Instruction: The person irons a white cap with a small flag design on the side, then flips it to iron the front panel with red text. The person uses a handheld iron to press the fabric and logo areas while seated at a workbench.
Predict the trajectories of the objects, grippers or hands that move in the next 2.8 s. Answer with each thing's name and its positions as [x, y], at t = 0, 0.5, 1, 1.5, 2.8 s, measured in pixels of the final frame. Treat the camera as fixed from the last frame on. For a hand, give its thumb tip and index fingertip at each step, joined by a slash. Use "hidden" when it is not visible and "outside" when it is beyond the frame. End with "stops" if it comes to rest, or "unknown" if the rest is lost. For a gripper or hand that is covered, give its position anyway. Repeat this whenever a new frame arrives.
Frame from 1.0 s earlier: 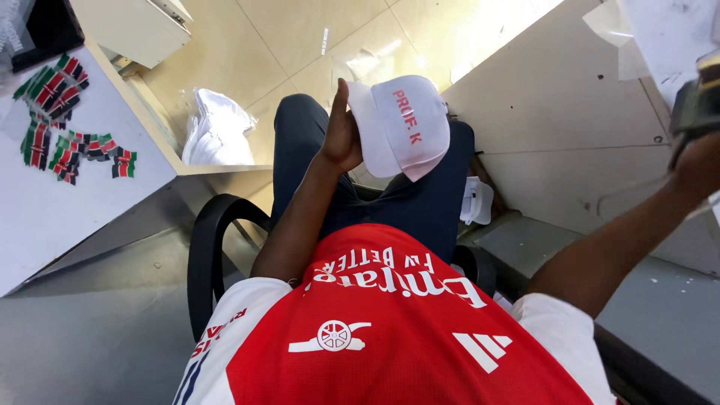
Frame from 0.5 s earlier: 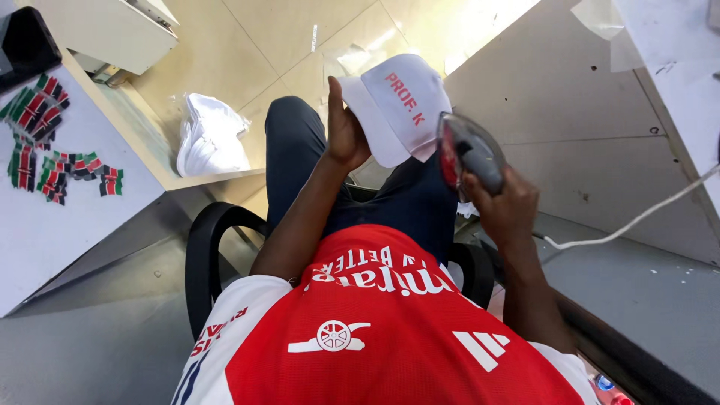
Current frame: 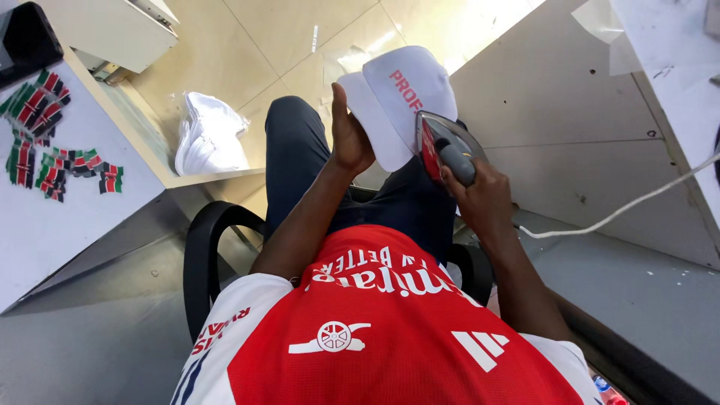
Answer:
white cap with red text: [401, 104] [399, 102] [403, 104] [402, 98] [403, 82]
red and gray handheld iron: [448, 149] [443, 148] [447, 148] [443, 146] [434, 139]
left hand: [332, 83]/[390, 73] [332, 90]/[386, 73] [355, 101]/[391, 87] [372, 126]/[400, 110] [403, 160]/[403, 113]
right hand: [440, 168]/[462, 170] [434, 163]/[456, 170] [443, 162]/[463, 172] [438, 158]/[460, 168] [435, 147]/[455, 157]

